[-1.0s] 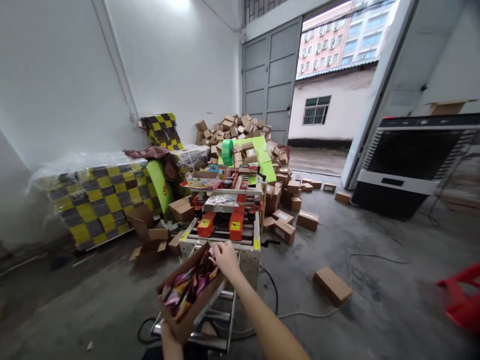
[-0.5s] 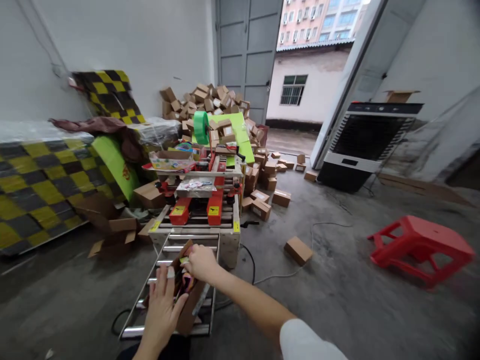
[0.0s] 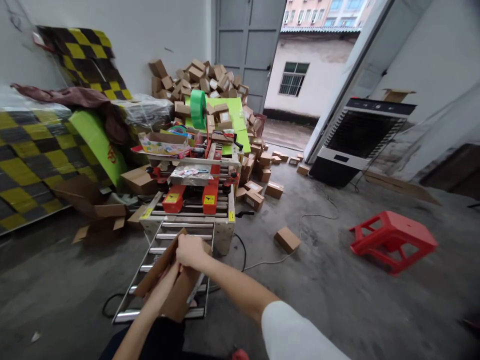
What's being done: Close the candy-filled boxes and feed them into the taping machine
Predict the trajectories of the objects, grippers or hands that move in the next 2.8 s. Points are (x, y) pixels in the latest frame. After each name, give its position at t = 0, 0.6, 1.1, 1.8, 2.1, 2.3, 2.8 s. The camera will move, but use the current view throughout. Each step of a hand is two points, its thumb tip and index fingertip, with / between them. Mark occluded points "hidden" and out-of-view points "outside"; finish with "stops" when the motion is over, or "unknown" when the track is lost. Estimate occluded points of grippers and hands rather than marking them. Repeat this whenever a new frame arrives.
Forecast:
candy-filled cardboard box: (173, 277) (180, 275) (187, 274) (188, 273) stops
left hand: (187, 276)/(181, 255) (176, 281)/(160, 269) (175, 289)/(179, 289) (180, 278)/(176, 262) (193, 281)/(173, 261) (190, 281)/(175, 262) (191, 281)/(188, 266)
right hand: (179, 250)/(182, 245) (185, 244)/(187, 239) (185, 253)/(185, 241) (192, 261)/(190, 245) (196, 257)/(194, 244) (195, 261)/(191, 247) (190, 269)/(187, 252)

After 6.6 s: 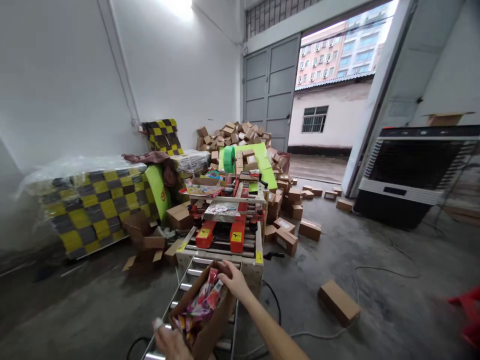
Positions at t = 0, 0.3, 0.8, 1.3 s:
left hand: (184, 322)/(166, 311) (209, 308)/(211, 287) (207, 307)/(202, 285) (203, 314)/(203, 304)
right hand: (218, 273)/(219, 261) (215, 283)/(210, 270) (209, 276)/(211, 272) (216, 291)/(224, 274)

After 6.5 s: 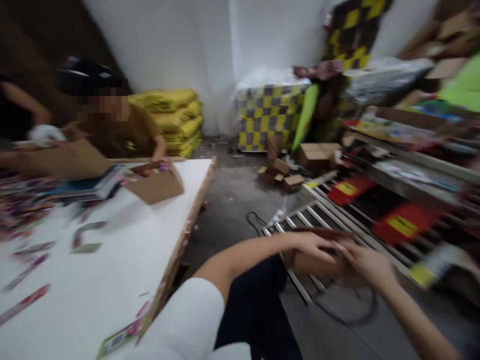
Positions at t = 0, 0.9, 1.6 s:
candy-filled cardboard box: (323, 256) (316, 248) (350, 218)
left hand: (331, 262)/(339, 251) (327, 232)/(327, 221) (283, 229)/(283, 226)
right hand: (335, 241)/(336, 245) (328, 243)/(339, 228) (337, 226)/(351, 207)

